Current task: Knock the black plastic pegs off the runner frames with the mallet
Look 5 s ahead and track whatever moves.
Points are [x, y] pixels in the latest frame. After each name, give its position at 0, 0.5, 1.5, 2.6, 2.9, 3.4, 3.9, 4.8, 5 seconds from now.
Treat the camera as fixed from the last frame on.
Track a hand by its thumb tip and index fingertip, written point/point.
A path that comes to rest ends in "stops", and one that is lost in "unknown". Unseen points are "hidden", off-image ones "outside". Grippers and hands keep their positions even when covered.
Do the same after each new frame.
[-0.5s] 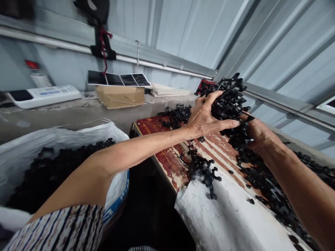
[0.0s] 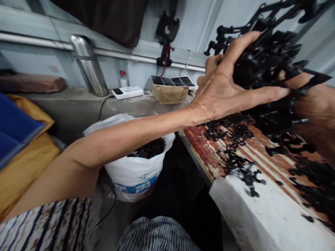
first bunch of black plastic runner frames: [270, 73] [141, 134] [141, 137] hidden hidden hidden hidden hidden hidden
second bunch of black plastic runner frames: [229, 130] [229, 130] [229, 130] [229, 130] [229, 130] [229, 130] [229, 130] [255, 110] [244, 111]
left hand: [284, 91]/[259, 34] [135, 128]/[128, 122] unknown
right hand: [270, 59]/[243, 86] [149, 117]/[150, 116] [151, 143]/[147, 138] [157, 146]/[148, 141] [152, 143]/[150, 143] [157, 183]/[149, 182] [198, 159]/[199, 142] [238, 142]/[240, 134] [242, 127]/[244, 126]

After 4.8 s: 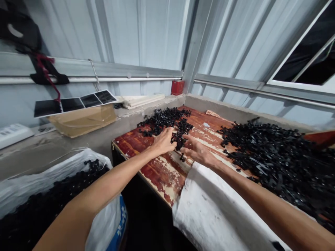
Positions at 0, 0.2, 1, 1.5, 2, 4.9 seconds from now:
second bunch of black plastic runner frames: [169, 123] [172, 130] [177, 142] [179, 148] [179, 153] [188, 92]
left hand: [175, 143]/[175, 132] [155, 127]/[152, 121] [156, 138]/[147, 125] [154, 138]/[151, 125] [154, 139]/[152, 126] [180, 96]/[152, 70]
right hand: [182, 148]/[181, 137] [182, 128]/[183, 125] [167, 111]/[168, 111] [170, 116]/[172, 115] [182, 115]/[183, 113] [192, 80]/[186, 88]

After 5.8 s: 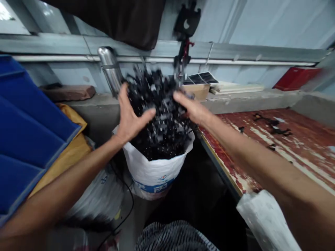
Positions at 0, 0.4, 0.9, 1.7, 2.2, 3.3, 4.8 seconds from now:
second bunch of black plastic runner frames: [159, 112] [156, 139] [157, 141] [155, 139] [157, 137] hidden hidden
small bunch of black plastic runner frames: [252, 154] [252, 154] [252, 154] [252, 154] [252, 154] [252, 154] [241, 140]
left hand: [153, 121]/[133, 95] [148, 145]/[142, 138] [146, 138]/[143, 137] [152, 158]/[155, 140] [156, 133]/[156, 128] unknown
right hand: [174, 95]/[172, 93] [166, 145]/[166, 136] [170, 149]/[168, 142] [164, 138]/[161, 129] [161, 136]/[163, 126] [198, 144]/[199, 125] [258, 136]/[259, 132]

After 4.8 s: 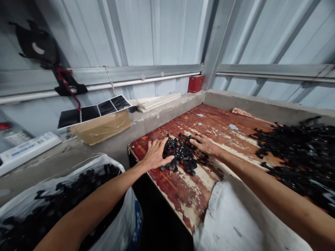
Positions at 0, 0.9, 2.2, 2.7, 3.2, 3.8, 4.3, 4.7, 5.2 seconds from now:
small bunch of black plastic runner frames: [181, 152] [190, 161] [155, 160] [67, 223] hidden hidden hidden hidden hidden
left hand: [172, 157]/[168, 139] [189, 184]/[185, 155] [153, 204]/[148, 155] outside/[38, 216] [108, 183]/[112, 176] [100, 178]/[102, 175] [95, 186]/[98, 183] [96, 199]/[102, 181] [44, 235]/[48, 223]
right hand: [190, 143]/[190, 138] [198, 180]/[188, 146] [157, 186]/[143, 145] [91, 226]/[84, 210] [104, 244]/[96, 249] outside [105, 191]/[100, 193] [103, 179]/[104, 170] [94, 189]/[92, 178]

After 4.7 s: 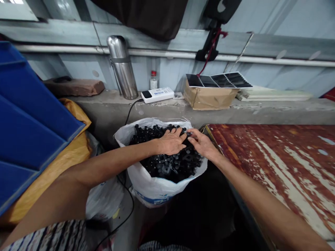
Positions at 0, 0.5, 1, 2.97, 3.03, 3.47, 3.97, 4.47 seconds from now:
left hand: [185, 146]/[186, 137] [157, 146]/[153, 141] [150, 145]/[157, 130] [158, 130]/[159, 127] [166, 135]/[169, 128] unknown
right hand: [188, 137]/[188, 131] [181, 139]/[177, 131] [181, 146]/[175, 133] [169, 182]/[163, 182] [166, 177]/[162, 176] [291, 241]/[270, 211] unknown

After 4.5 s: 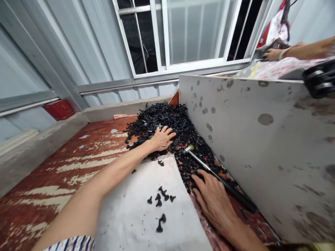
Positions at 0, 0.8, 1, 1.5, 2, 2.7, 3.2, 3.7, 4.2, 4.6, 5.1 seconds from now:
left hand: [171, 141]/[174, 135] [167, 139]/[166, 127] [165, 135]/[166, 128] [165, 125]/[166, 117] [187, 134]/[188, 121] [171, 115]/[171, 109] [168, 117]/[170, 105] [186, 126]/[191, 126] [176, 122]/[177, 120] [197, 134]/[196, 131] [200, 151]/[204, 147]
right hand: [199, 185]/[191, 176] [200, 185]/[194, 176] [201, 184]/[195, 176] [200, 187]/[195, 178] [201, 188]/[195, 179] [200, 189]/[195, 179] [197, 190]/[193, 182] [198, 189]/[193, 181] [198, 191]/[193, 181] [199, 190]/[194, 181] [212, 183]/[202, 176]

